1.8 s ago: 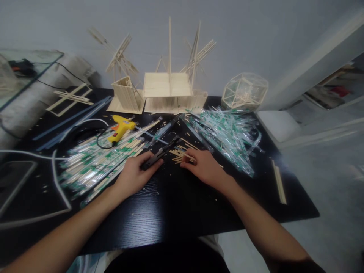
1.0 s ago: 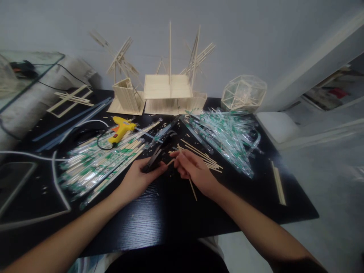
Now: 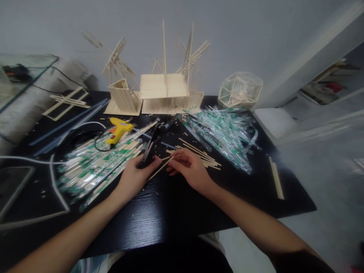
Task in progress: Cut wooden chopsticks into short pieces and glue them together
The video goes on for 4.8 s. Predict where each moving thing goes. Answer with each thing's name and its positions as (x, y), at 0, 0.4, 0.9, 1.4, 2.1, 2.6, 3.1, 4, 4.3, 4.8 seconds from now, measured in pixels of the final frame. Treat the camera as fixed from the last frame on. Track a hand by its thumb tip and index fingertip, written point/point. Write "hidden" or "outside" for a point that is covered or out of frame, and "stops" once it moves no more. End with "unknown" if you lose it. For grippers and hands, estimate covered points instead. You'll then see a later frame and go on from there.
black cutting pliers: (151, 146) (157, 151) (161, 153) (157, 150) (147, 145) (164, 171) (163, 169) (148, 155) (156, 160) (156, 162)
long wooden chopstick: (160, 169) (150, 183) (154, 190) (149, 202) (168, 144) (169, 143) (168, 140) (168, 127) (163, 131) (162, 136)
short wooden chopstick piece: (166, 159) (167, 162) (167, 161) (167, 163) (166, 166) hidden hidden (174, 157) hidden hidden
left hand: (162, 160)/(159, 164) (166, 165)/(162, 168) (167, 168)/(164, 169) (166, 170)/(154, 177) (165, 167)/(154, 164) (160, 176)/(164, 164) (165, 176)/(163, 164) (146, 160)/(147, 147) (147, 165)/(150, 154) (143, 167)/(147, 159)
right hand: (168, 162)/(172, 157) (169, 161)/(172, 157) (166, 165)/(171, 158) (172, 169)/(159, 167) (167, 170)/(167, 167) (168, 171)/(168, 167) (166, 174)/(166, 170) (173, 163)/(181, 142) (172, 166)/(179, 142) (172, 167)/(178, 146)

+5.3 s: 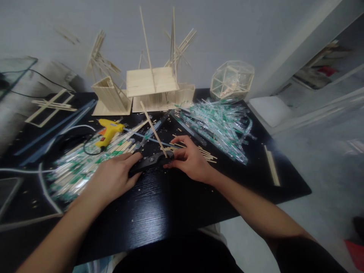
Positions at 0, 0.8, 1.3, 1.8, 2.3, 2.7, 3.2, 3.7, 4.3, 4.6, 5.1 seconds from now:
black cutting pliers: (151, 162) (151, 162) (138, 149) (147, 158) (146, 171) (148, 172) (140, 152) (159, 163) (143, 149) stops
long wooden chopstick: (154, 130) (152, 129) (126, 118) (151, 129) (166, 145) (168, 144) (172, 137) (164, 138) (158, 147) (159, 158) (156, 161)
short wooden chopstick piece: hidden hidden (165, 149) (168, 156) (172, 163) (175, 170) hidden hidden (159, 170) (160, 171) hidden
left hand: (138, 169)/(141, 162) (136, 169)/(138, 165) (130, 158)/(129, 149) (150, 164)/(136, 163) (156, 170)/(141, 172) (156, 170)/(138, 176) (148, 154)/(138, 164) (164, 173)/(162, 173) (160, 166)/(156, 168) (160, 164)/(155, 172) (160, 167)/(154, 171)
right hand: (167, 166)/(172, 145) (165, 166)/(173, 146) (171, 159)/(171, 156) (171, 160)/(169, 158) (168, 158)/(165, 161) (168, 160)/(168, 163) (167, 153)/(168, 155) (161, 163)/(160, 165) (157, 171)/(156, 173) (157, 172)/(157, 175) (156, 176)/(160, 164)

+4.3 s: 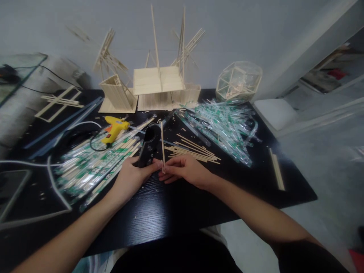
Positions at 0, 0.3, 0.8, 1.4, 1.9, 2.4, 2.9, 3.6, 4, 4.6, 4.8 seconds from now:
black cutting pliers: (148, 147) (149, 148) (149, 146) (156, 161) (165, 177) (165, 177) (165, 175) (164, 171) (148, 150) (154, 157) (154, 157)
long wooden chopstick: (163, 146) (163, 157) (160, 159) (168, 142) (169, 143) (169, 142) (168, 143) (170, 137) (173, 133) (169, 135) (169, 135)
short wooden chopstick piece: (163, 169) (164, 170) hidden hidden hidden hidden hidden hidden (173, 155) hidden hidden
left hand: (164, 165)/(160, 166) (164, 163)/(158, 170) (164, 166)/(158, 170) (167, 175)/(164, 161) (156, 174)/(167, 162) (158, 175)/(166, 162) (157, 173)/(167, 164) (154, 173)/(161, 158) (137, 156)/(139, 147) (139, 162)/(141, 154) (141, 162)/(142, 157)
right hand: (162, 170)/(160, 171) (161, 170)/(161, 173) (161, 175)/(164, 163) (167, 169)/(166, 156) (166, 167)/(165, 158) (165, 167)/(165, 156) (165, 171)/(166, 157) (167, 164)/(169, 148) (170, 159)/(179, 133) (169, 163)/(177, 134) (169, 164)/(176, 136)

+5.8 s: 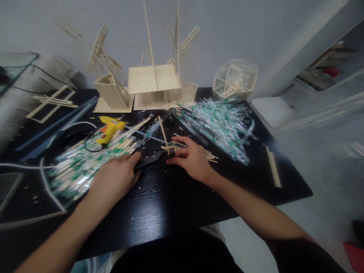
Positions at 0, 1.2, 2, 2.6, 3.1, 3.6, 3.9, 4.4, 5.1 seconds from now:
black cutting pliers: (152, 159) (143, 152) (147, 162) (147, 156) (141, 143) (149, 152) (151, 152) (156, 154) (157, 154)
long wooden chopstick: (164, 135) (154, 133) (167, 145) (174, 134) (157, 153) (145, 181) stops
left hand: (137, 168)/(136, 163) (135, 159)/(130, 158) (152, 162)/(137, 169) (150, 157)/(130, 168) (138, 147)/(132, 163) (151, 154)/(142, 163) (148, 156)/(139, 153) (150, 161)/(143, 154) (152, 161)/(143, 157)
right hand: (166, 162)/(171, 140) (166, 164)/(169, 145) (168, 151)/(163, 154) (170, 147)/(172, 151) (160, 169)/(164, 169) (165, 165)/(166, 159) (167, 157)/(167, 152) (167, 158)/(168, 154) (167, 155)/(168, 156)

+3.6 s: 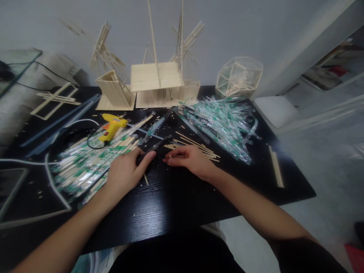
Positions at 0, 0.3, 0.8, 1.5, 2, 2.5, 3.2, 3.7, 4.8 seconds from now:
black cutting pliers: (151, 150) (153, 150) (157, 152) stops
left hand: (153, 152)/(144, 161) (150, 154)/(141, 151) (152, 159)/(145, 152) (154, 159)/(145, 154) (154, 158)/(145, 155) (155, 159)/(147, 155) (155, 159)/(143, 164) (156, 159)/(144, 157) (155, 160)/(146, 161)
right hand: (167, 163)/(168, 157) (169, 155)/(169, 150) (169, 156)/(170, 152) (169, 153)/(170, 154) (170, 153)/(170, 155) (170, 153)/(170, 155) (168, 154)/(170, 157) (168, 154)/(172, 157) (168, 157)/(169, 158)

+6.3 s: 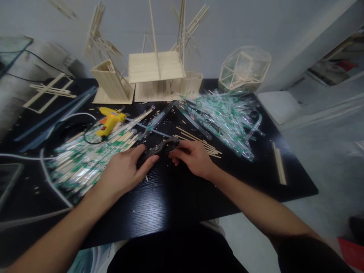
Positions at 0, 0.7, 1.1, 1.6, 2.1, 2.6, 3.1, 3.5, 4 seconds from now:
left hand: (155, 156)/(144, 161) (154, 155)/(142, 160) (156, 155)/(144, 157) (157, 157)/(146, 158) (156, 157)/(147, 157) (156, 157)/(143, 163) (155, 155)/(145, 158) (154, 155)/(145, 151) (155, 155)/(144, 150)

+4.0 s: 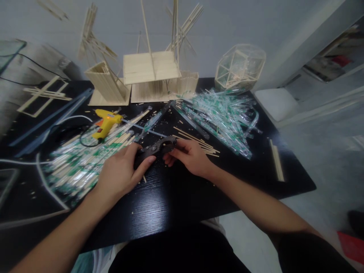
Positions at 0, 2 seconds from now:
black cutting pliers: (155, 148) (142, 140)
left hand: (152, 156)/(142, 151) (135, 138)/(147, 160)
right hand: (166, 150)/(166, 154) (167, 149)/(164, 144)

